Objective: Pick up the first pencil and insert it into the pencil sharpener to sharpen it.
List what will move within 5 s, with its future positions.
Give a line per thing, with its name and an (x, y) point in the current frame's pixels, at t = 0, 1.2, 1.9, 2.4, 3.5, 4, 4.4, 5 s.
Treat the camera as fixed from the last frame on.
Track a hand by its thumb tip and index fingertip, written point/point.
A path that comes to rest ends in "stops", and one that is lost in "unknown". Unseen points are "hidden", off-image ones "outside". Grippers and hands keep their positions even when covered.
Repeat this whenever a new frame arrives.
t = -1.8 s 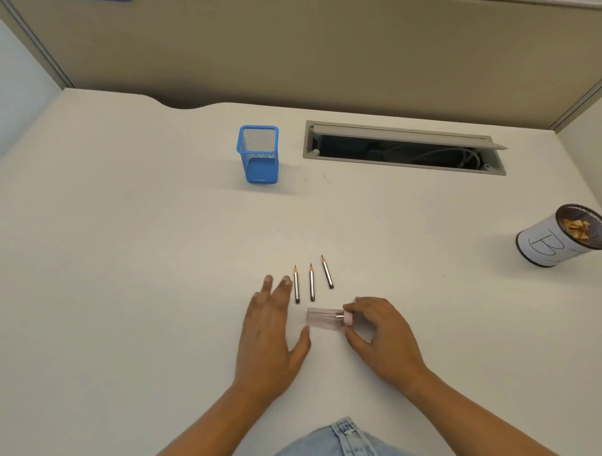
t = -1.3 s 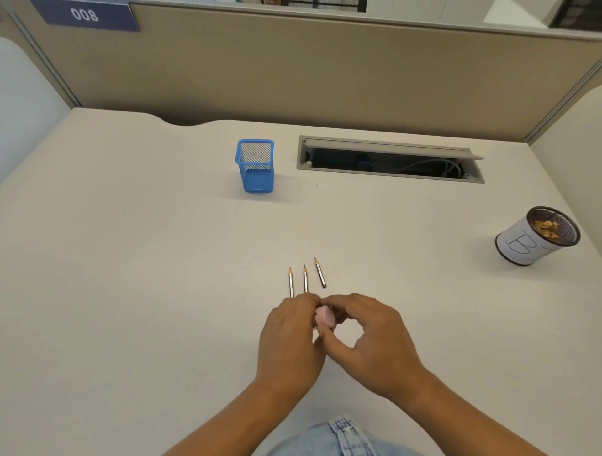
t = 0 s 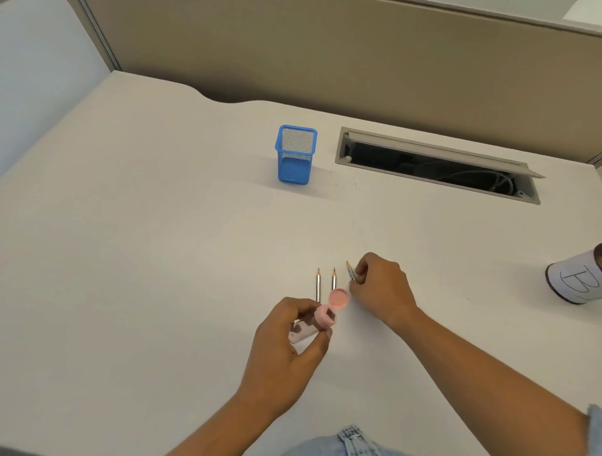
pink pencil sharpener: (314, 322) (360, 379) (382, 386) (374, 377) (399, 385) (380, 383) (392, 384) (385, 371)
short striped pencil: (352, 272) (427, 389) (439, 396) (450, 401) hidden hidden hidden hidden
left hand: (326, 330)/(325, 313) (384, 375)/(371, 372) (391, 396)/(405, 374) (379, 388)/(394, 363) (386, 383)/(409, 352) (397, 400)/(410, 364) (390, 386)/(407, 352) (395, 379)/(412, 356)
right hand: (355, 284)/(356, 277) (421, 395)/(408, 393) (432, 398)/(442, 410) (415, 390)/(412, 402) (417, 383)/(455, 429) (430, 380)/(435, 380) (420, 398)/(456, 428) (421, 368)/(431, 384)

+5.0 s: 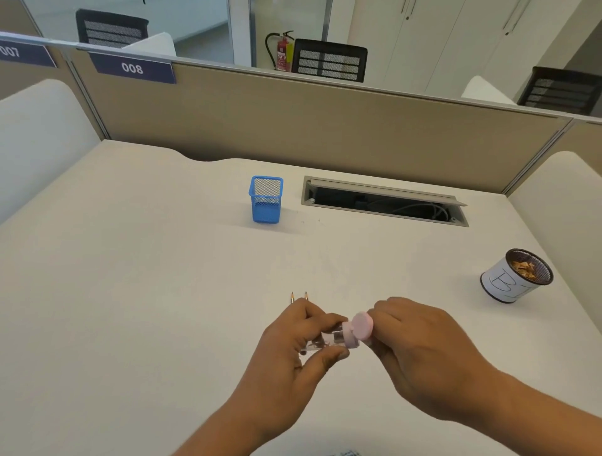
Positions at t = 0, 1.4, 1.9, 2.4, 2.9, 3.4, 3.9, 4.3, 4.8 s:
pink pencil sharpener: (337, 338) (331, 316) (334, 318) (341, 325) (333, 319) (332, 312) (347, 321) (329, 309) (339, 324)
left hand: (345, 343)/(355, 324) (338, 322)/(346, 300) (339, 324)/(347, 295) (335, 324)/(343, 295) (338, 325)/(350, 300) (336, 318)/(345, 291) (339, 320)/(345, 293) (335, 316)/(342, 290) (335, 326)/(341, 301)
right hand: (362, 332)/(373, 347) (366, 313)/(367, 318) (367, 309)/(365, 317) (368, 305)/(393, 346) (372, 317)/(383, 330) (359, 307)/(364, 321) (355, 303)/(383, 330) (367, 307)/(370, 315) (357, 306)/(382, 339)

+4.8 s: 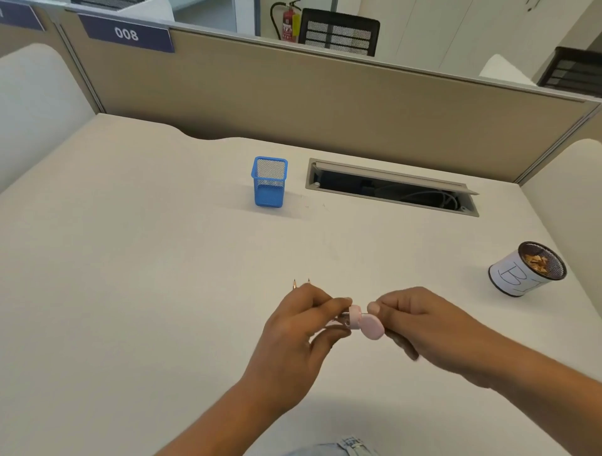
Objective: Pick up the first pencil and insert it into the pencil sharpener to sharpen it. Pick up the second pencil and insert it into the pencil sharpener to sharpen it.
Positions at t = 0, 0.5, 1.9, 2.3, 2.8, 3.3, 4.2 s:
pink pencil sharpener: (346, 319) (344, 325) (333, 319) (307, 303) (316, 315) (309, 311) (270, 322)
short striped pencil: hidden (362, 323) (353, 321) (352, 298) (346, 293) (345, 292) hidden
short striped pencil: (309, 281) (309, 281) (309, 281) (309, 281) (309, 281) (309, 281) (320, 278)
left hand: (342, 320)/(349, 294) (338, 325)/(345, 300) (325, 318)/(329, 298) (316, 308)/(323, 291) (321, 323)/(320, 308) (315, 320)/(312, 308) (277, 335)/(281, 317)
right hand: (367, 300)/(391, 335) (365, 316)/(383, 348) (355, 312)/(370, 344) (352, 303)/(345, 313) (349, 300)/(348, 299) (345, 291)/(351, 291) (324, 286)/(319, 282)

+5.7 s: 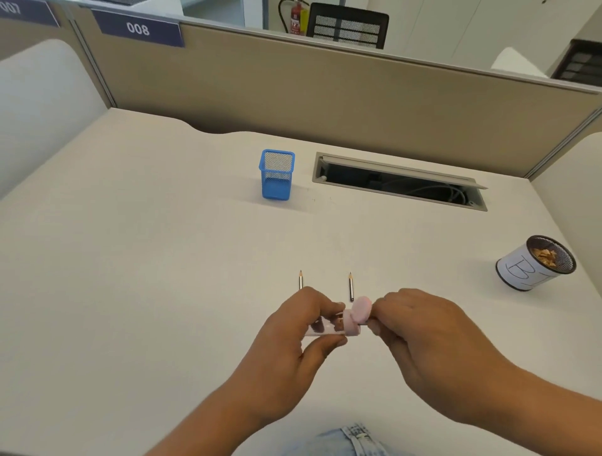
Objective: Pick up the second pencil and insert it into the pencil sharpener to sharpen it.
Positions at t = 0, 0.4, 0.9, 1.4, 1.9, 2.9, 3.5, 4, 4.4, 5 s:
pink pencil sharpener: (337, 323) (332, 321) (354, 333) (337, 318) (330, 310) (347, 303) (345, 298) (357, 307) (335, 299) (338, 318)
short striped pencil: hidden (380, 320) (378, 315) (376, 311) (374, 306) hidden (391, 296) (372, 305) (364, 308) (353, 313)
left hand: (340, 332)/(342, 320) (331, 328)/(330, 316) (348, 335)/(348, 324) (340, 323)/(332, 312) (336, 319)/(330, 307) (346, 308)/(344, 296) (347, 304)/(340, 293) (352, 305)/(350, 301) (345, 307)/(336, 294) (330, 320)/(328, 316)
right hand: (372, 321)/(384, 348) (363, 320)/(375, 339) (376, 318)/(394, 346) (373, 319)/(388, 338) (364, 312)/(373, 321) (379, 297)/(387, 320) (369, 301)/(378, 309) (374, 295)/(400, 319) (374, 289)/(380, 293) (355, 307)/(370, 336)

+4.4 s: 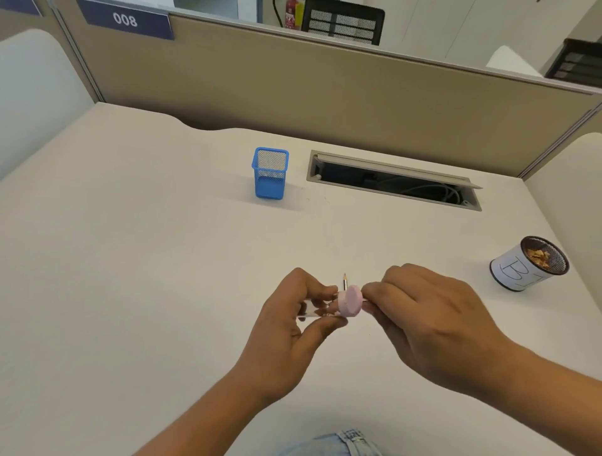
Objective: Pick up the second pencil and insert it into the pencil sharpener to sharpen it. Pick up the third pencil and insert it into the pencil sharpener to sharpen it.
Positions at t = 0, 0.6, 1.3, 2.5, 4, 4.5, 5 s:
pink pencil sharpener: (329, 306) (332, 324) (323, 319) (295, 278) (317, 319) (331, 328) (340, 340)
short striped pencil: (359, 316) (348, 320) (347, 320) (330, 283) (334, 288) stops
short striped pencil: (295, 279) (295, 279) (295, 279) (295, 279) (386, 321) (399, 329) (402, 332)
left hand: (339, 314)/(331, 300) (324, 326)/(322, 322) (315, 321)/(313, 315) (299, 285)/(301, 265) (336, 332)/(331, 311) (343, 343)/(344, 319) (359, 354)/(357, 328)
right hand: (370, 296)/(376, 298) (349, 314)/(365, 343) (349, 309)/(366, 344) (332, 284)/(337, 277) (385, 332)/(378, 329) (400, 341)/(390, 331) (386, 336)/(382, 334)

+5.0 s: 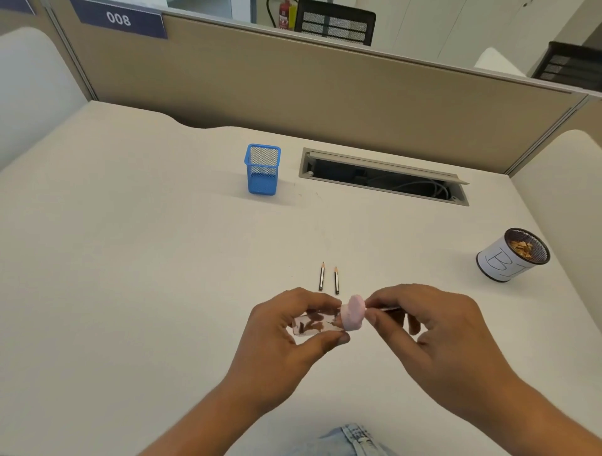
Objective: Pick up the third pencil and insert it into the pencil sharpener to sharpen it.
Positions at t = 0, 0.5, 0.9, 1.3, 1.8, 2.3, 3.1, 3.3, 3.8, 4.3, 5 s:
pink pencil sharpener: (326, 320) (331, 322) (331, 309) (349, 320) (334, 319) (347, 333) (346, 326) (329, 314) (342, 320) (337, 310) (322, 302)
short striped pencil: (384, 309) (381, 309) (378, 310) (365, 318) (371, 316) (363, 338) (360, 329) (363, 314) (356, 325) (354, 311) (346, 303)
left hand: (344, 332)/(342, 307) (346, 332)/(340, 307) (337, 320)/(332, 301) (348, 322)/(343, 315) (345, 331)/(334, 310) (342, 330)/(339, 329) (341, 325)/(339, 325) (337, 325)/(329, 308) (337, 318)/(337, 319) (339, 312)/(333, 308) (324, 307)/(320, 298)
right hand: (368, 312)/(365, 312) (368, 320)/(387, 344) (359, 314)/(363, 322) (371, 305)/(383, 342) (381, 324)/(386, 333) (365, 316)/(372, 361) (361, 315)/(374, 349) (367, 325)/(370, 324) (358, 311)/(366, 338) (354, 308)/(373, 335) (347, 315)/(353, 313)

